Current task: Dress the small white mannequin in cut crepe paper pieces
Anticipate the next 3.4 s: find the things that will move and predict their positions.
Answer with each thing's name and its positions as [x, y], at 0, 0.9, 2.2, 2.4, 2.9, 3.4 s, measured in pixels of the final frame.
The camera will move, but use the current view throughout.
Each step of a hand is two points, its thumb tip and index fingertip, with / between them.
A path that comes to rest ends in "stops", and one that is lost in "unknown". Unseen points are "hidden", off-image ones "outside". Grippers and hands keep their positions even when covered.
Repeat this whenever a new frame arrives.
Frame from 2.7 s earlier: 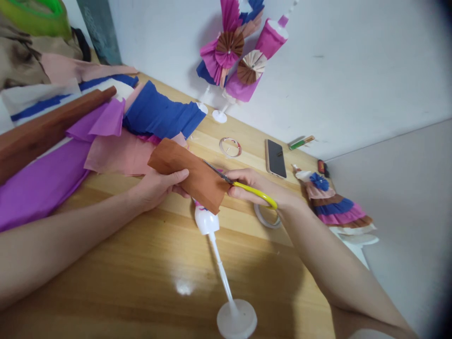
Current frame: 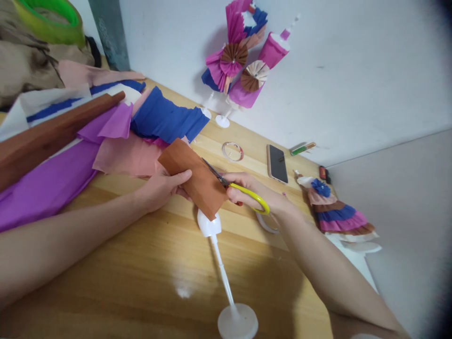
yellow-handled scissors: [234, 186] [231, 184] [231, 183] [229, 182] [225, 179] [224, 178]
right hand: [222, 192]/[230, 197] [221, 187]/[230, 195] [220, 187]/[225, 195] [217, 186]/[222, 193] [215, 184]/[217, 191] [212, 184]/[219, 190]

